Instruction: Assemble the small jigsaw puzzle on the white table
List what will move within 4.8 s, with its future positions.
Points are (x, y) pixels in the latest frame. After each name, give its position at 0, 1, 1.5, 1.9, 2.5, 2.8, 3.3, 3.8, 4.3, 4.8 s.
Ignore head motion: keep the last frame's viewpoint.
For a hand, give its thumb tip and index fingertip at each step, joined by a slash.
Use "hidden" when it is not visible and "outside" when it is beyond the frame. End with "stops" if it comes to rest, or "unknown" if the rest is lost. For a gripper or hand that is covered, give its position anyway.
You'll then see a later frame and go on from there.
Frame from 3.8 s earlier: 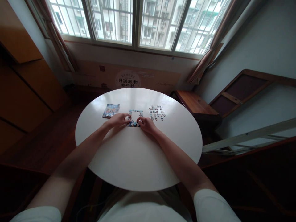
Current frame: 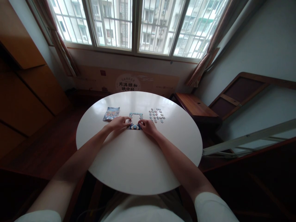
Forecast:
small jigsaw puzzle piece: (150, 115) (150, 115) (150, 115) (150, 115) (150, 115) (150, 115) (149, 114) (149, 114) (149, 115) (134, 120)
right hand: (140, 124)/(138, 123) (153, 117)/(151, 115) (166, 117)/(165, 115) (165, 117)/(164, 116) (151, 114)/(152, 115) (151, 114)/(151, 115) (152, 115)/(151, 115) (151, 116)/(150, 114) (150, 116)/(150, 114) (135, 122)/(135, 121)

